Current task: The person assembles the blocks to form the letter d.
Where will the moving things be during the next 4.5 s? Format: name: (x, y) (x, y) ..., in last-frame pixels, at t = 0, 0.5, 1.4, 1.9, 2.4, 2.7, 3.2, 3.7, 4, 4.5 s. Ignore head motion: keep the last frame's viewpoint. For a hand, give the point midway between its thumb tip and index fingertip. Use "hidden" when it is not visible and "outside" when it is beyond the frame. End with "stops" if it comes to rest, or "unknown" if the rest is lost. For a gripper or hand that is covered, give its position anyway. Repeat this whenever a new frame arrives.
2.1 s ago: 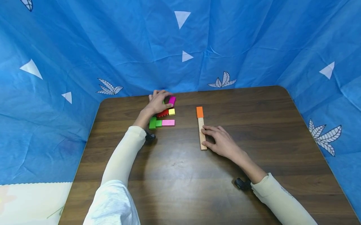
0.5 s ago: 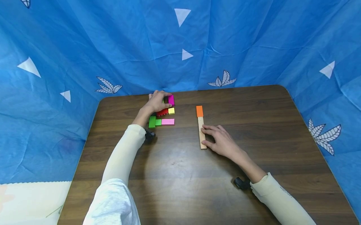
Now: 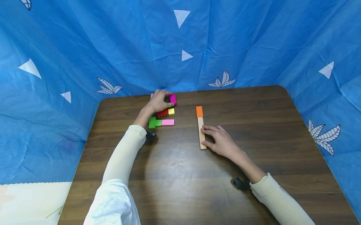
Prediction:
magenta block: (173, 99) (184, 98) (194, 98) (198, 99) stops
left hand: (172, 99) (184, 97) (195, 97) (199, 97) stops

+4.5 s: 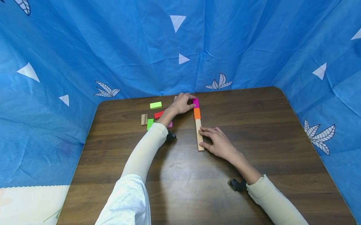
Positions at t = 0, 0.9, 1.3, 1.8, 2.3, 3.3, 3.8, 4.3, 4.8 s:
left hand: (196, 101) (196, 100) (196, 100) (192, 99) (178, 102) (165, 123) stops

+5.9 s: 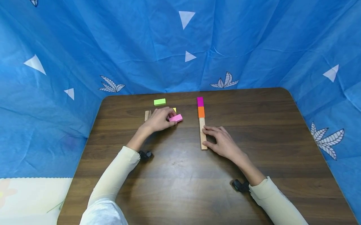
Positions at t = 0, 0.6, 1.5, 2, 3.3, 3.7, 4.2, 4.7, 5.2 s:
light pink block: (176, 118) (182, 119) (189, 119) (192, 120) stops
left hand: (175, 120) (182, 120) (189, 122) (191, 123) (193, 120) (193, 120) (193, 119) (178, 114) (170, 110)

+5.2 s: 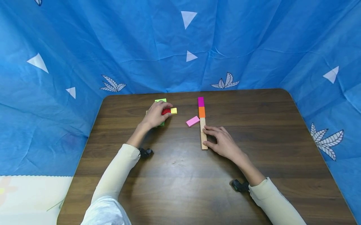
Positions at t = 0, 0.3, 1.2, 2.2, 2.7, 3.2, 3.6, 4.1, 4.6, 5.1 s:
red block: (166, 112) (166, 112) (164, 111) (165, 112) (166, 115) (170, 122) (172, 124) (176, 127) (177, 128) (178, 130)
left hand: (171, 110) (166, 110) (165, 111) (165, 112) (166, 116) (170, 123) (172, 125) (176, 128) stops

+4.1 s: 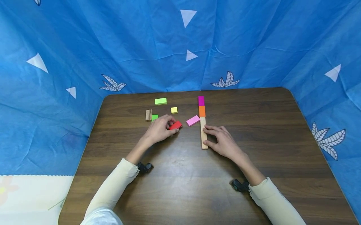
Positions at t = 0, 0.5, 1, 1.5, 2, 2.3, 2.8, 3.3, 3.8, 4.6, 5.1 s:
red block: (176, 126) (177, 128) (179, 129) (181, 129) stops
left hand: (176, 127) (178, 129) (177, 127) (181, 127) (183, 127) (183, 128) (183, 128) (183, 127) (173, 122) (154, 108) (157, 100)

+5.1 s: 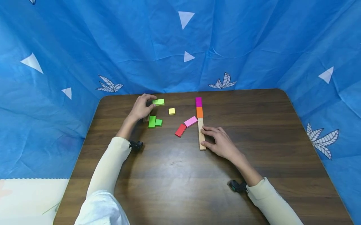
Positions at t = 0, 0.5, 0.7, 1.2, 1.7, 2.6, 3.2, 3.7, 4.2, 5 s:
lime green block: (159, 102) (158, 102) (159, 102) (158, 102) (158, 102) (157, 106) (160, 112) (161, 119) (163, 127) (165, 135)
left hand: (154, 101) (157, 101) (157, 102) (157, 102) (157, 102) (155, 106) (158, 112) (159, 120) (161, 128) (164, 137)

